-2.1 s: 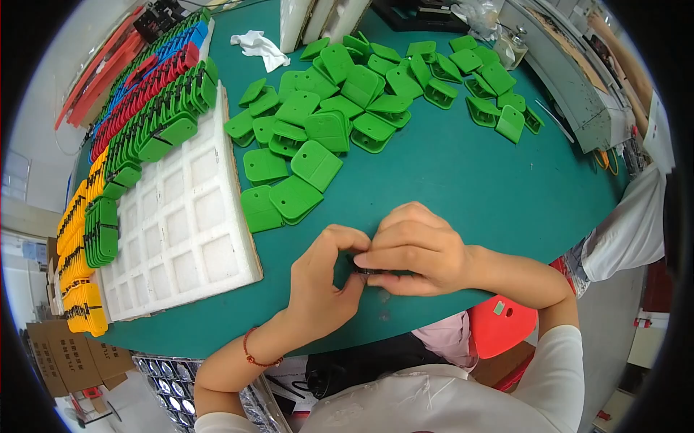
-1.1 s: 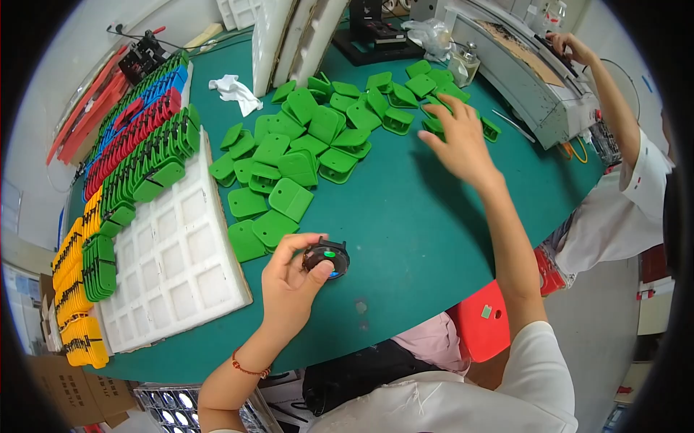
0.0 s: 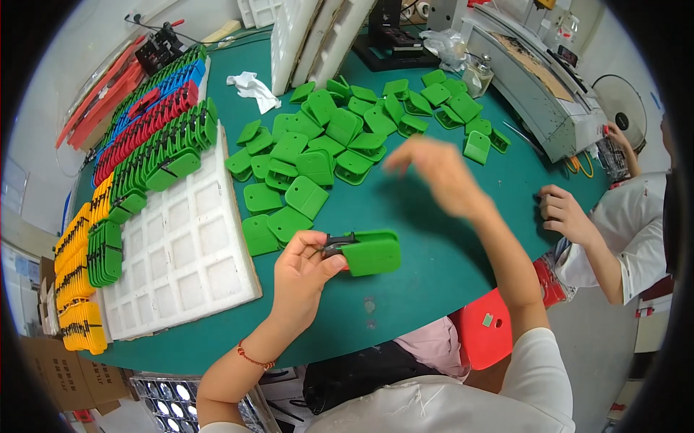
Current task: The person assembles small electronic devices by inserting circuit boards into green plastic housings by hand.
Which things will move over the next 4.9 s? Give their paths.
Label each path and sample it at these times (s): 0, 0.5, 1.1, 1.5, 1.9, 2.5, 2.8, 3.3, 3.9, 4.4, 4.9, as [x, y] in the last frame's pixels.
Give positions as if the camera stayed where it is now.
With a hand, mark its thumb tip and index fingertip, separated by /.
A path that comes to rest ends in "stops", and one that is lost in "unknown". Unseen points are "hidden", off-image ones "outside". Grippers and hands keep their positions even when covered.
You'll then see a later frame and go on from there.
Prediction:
black round smartwatch body: [340, 242] [342, 246] [356, 255] [279, 223] hidden hidden hidden hidden hidden hidden hidden
green plastic clip: [372, 252] [342, 281] [358, 278] [270, 265] [97, 275] hidden hidden hidden hidden hidden hidden
green plastic clip: [476, 147] [441, 142] [366, 230] [281, 202] hidden hidden hidden hidden hidden hidden hidden
black round smartwatch body: hidden [550, 207] [550, 207] [550, 207] [550, 207] [550, 203] [550, 202] [343, 276] [336, 247] [343, 257] [343, 261]
left hand: [336, 257]/[328, 241] [356, 261]/[352, 226] [374, 269]/[355, 225] [280, 226]/[265, 205] [126, 229]/[110, 227] [125, 235]/[103, 220] [260, 252]/[259, 226] [315, 230]/[350, 235] [311, 241]/[335, 222] [329, 260]/[339, 225] [335, 266]/[339, 227]
right hand: [410, 157]/[410, 161] [445, 148]/[451, 131] [366, 216]/[363, 207] [388, 198]/[362, 183] [381, 186]/[363, 168] [516, 199]/[540, 155] [532, 207]/[558, 182] [364, 299]/[335, 230] [368, 259]/[354, 225] [371, 268]/[357, 242] [370, 272]/[354, 250]

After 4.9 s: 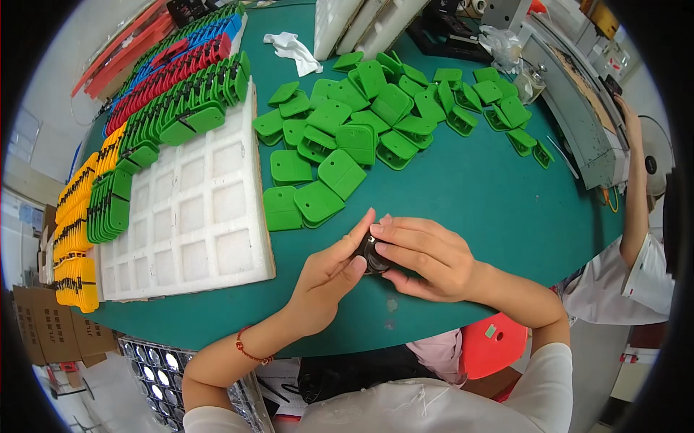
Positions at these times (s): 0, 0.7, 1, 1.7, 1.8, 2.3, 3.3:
black round smartwatch body: [372, 253] [374, 256] [375, 257] [374, 250] [376, 257] [381, 276] [386, 286]
left hand: [361, 257]/[370, 214] [370, 267]/[376, 215] [370, 269]/[377, 217] [370, 267]/[371, 244] [373, 266]/[370, 248] [382, 280]/[373, 265] [382, 291]/[375, 280]
right hand: [395, 268]/[386, 243] [393, 268]/[385, 247] [396, 270]/[386, 251] [391, 265]/[387, 227] [389, 265]/[385, 231] [388, 285]/[385, 260] [389, 293]/[387, 275]

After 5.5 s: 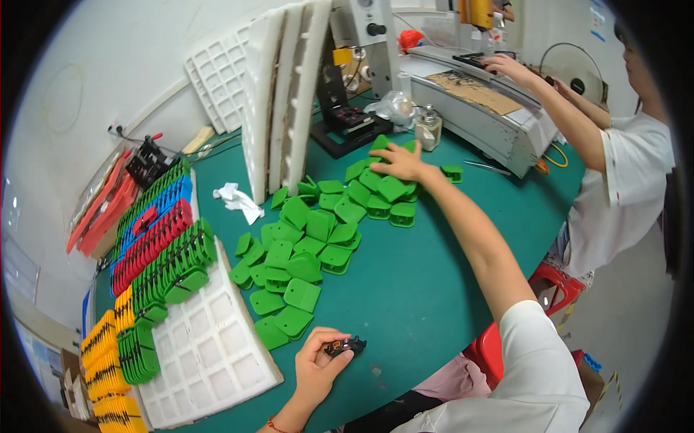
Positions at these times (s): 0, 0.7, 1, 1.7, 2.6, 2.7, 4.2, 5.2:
black round smartwatch body: [344, 346] [356, 340] [341, 332] [334, 325] [334, 336] [336, 337] [332, 339] hidden
green plastic clip: [451, 173] [449, 188] [415, 207] [352, 300] [339, 367] [335, 369] [325, 367] [135, 373]
bunch of green plastic clips: [385, 179] [410, 255] [410, 255] hidden hidden hidden hidden hidden
green plastic clip: hidden hidden hidden hidden [401, 280] [402, 279] [332, 315] hidden
left hand: [353, 353]/[351, 336] [356, 350]/[348, 333] [340, 335]/[331, 318] [336, 338]/[320, 323] [337, 340]/[332, 317] [338, 340]/[336, 317] [337, 340]/[318, 315] [163, 335]/[136, 320]
right hand: [370, 169]/[373, 154] [441, 182]/[445, 171] [419, 205]/[421, 199] [369, 293]/[351, 281] [412, 302]/[378, 276] [407, 300]/[380, 270] [347, 305]/[343, 282] [515, 225]/[518, 183]

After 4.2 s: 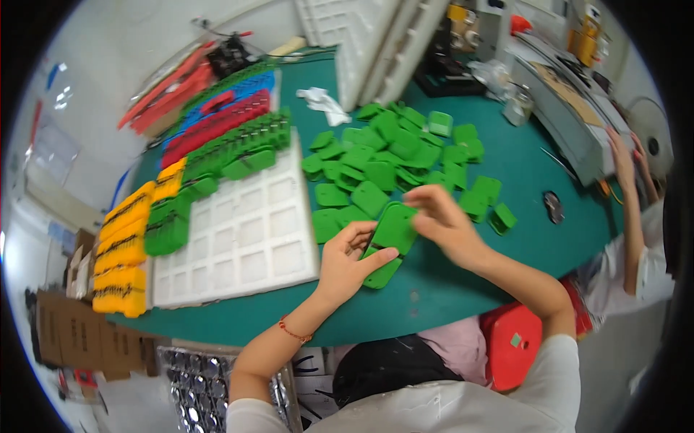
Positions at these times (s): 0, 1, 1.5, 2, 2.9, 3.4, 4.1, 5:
green plastic clip: [378, 271] [159, 242] hidden hidden hidden hidden hidden hidden
black round smartwatch body: [553, 207] [553, 207] [554, 203] [393, 254] [396, 242] [401, 246] [401, 246] [393, 245]
left hand: [392, 253]/[381, 224] [201, 213]/[180, 192] [402, 299]/[414, 268] [372, 227]/[402, 231] [373, 229]/[392, 217] [391, 244]/[398, 216] [397, 250]/[401, 216] [401, 260]/[399, 231]
right hand: [415, 220]/[416, 199] [567, 222]/[582, 186] [545, 211]/[565, 180] [411, 279]/[393, 221] [414, 264]/[406, 231] [418, 259]/[408, 235] unknown

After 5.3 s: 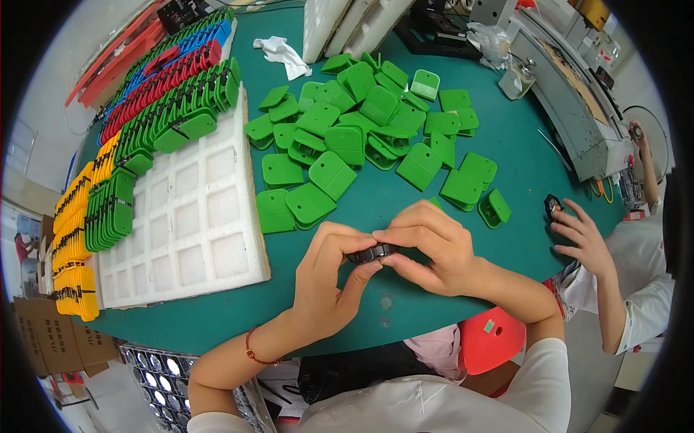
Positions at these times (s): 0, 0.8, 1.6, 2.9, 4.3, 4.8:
black round smartwatch body: [371, 253] [370, 281] [377, 260] [358, 230] [370, 242] [378, 257]
green plastic clip: [435, 202] [435, 202] hidden [405, 212] [362, 272] [368, 279]
green plastic clip: [419, 166] [419, 166] [419, 166] [419, 166] [407, 196] [391, 228]
left hand: [371, 261]/[366, 243] [367, 286]/[357, 277] [374, 268]/[366, 251] [357, 244]/[343, 219] [382, 267]/[371, 222] [387, 274]/[375, 227]
right hand: [387, 261]/[382, 233] [382, 286]/[375, 266] [387, 267]/[384, 247] [430, 233]/[396, 188] [412, 197]/[427, 177] [399, 216]/[424, 204]

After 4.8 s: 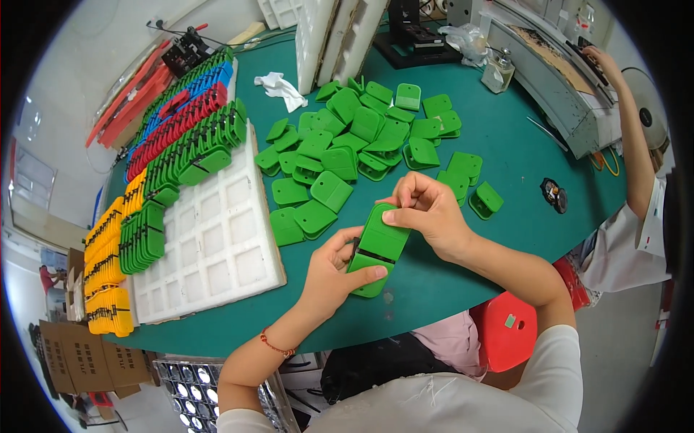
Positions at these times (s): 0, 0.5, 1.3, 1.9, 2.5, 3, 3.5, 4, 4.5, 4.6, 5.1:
black round smartwatch body: [374, 257] [213, 204] hidden hidden hidden hidden hidden hidden hidden hidden hidden
green plastic clip: [368, 277] [214, 230] [129, 261] hidden hidden hidden hidden hidden hidden hidden hidden
green plastic clip: [384, 231] [213, 178] hidden hidden hidden hidden hidden hidden hidden hidden hidden
black round smartwatch body: [554, 195] [554, 195] [554, 195] [482, 176] [340, 239] [356, 242] [357, 250] stops
left hand: [384, 272]/[372, 232] [223, 206]/[205, 190] [157, 214]/[134, 202] [328, 260]/[337, 226] [318, 221]/[343, 216] [342, 242]/[356, 209] [352, 257]/[357, 215] [357, 261]/[358, 216] [358, 264]/[359, 217] [359, 263]/[359, 218] [360, 262]/[354, 238]
right hand: [387, 219]/[407, 206] [484, 199]/[483, 156] [547, 231]/[563, 166] [480, 196]/[478, 163] [380, 257]/[356, 223] [382, 260]/[364, 233] [382, 258]/[363, 242] [379, 261]/[365, 245] [381, 258]/[366, 246] [381, 259]/[364, 245] [375, 263]/[368, 239]

